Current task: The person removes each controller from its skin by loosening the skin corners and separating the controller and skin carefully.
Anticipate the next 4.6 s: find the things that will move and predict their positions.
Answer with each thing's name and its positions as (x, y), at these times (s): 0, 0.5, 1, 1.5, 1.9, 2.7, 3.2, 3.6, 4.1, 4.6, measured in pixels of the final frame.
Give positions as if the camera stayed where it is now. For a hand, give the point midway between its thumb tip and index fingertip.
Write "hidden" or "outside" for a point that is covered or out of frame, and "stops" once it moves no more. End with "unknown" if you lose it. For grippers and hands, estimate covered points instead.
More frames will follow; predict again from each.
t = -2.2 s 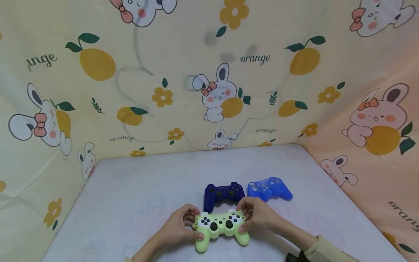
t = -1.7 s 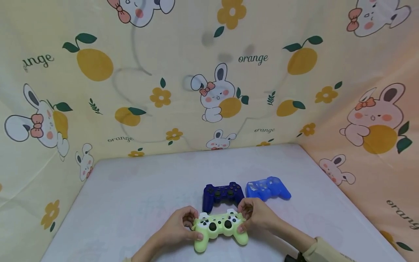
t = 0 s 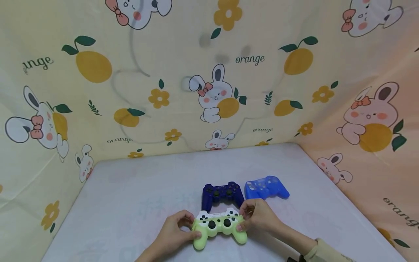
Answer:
left hand: (202, 228) (202, 229) (202, 229) (206, 224) (210, 223) (212, 222) stops
right hand: (244, 223) (244, 223) (243, 223) (243, 223) (243, 223) (236, 215) (229, 215) stops

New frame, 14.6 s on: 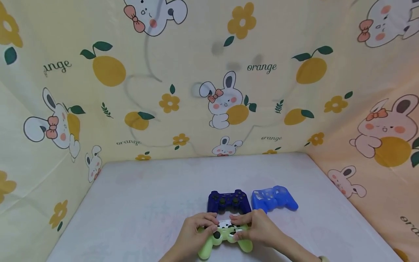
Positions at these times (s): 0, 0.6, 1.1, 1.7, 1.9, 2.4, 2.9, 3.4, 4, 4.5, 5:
left hand: (221, 228) (222, 233) (222, 234) (213, 230) (211, 233) (210, 237) (209, 239) (209, 239) stops
right hand: (234, 229) (235, 228) (235, 228) (235, 228) (241, 227) (244, 229) (248, 236) (249, 238) (249, 238) (250, 239) (251, 241)

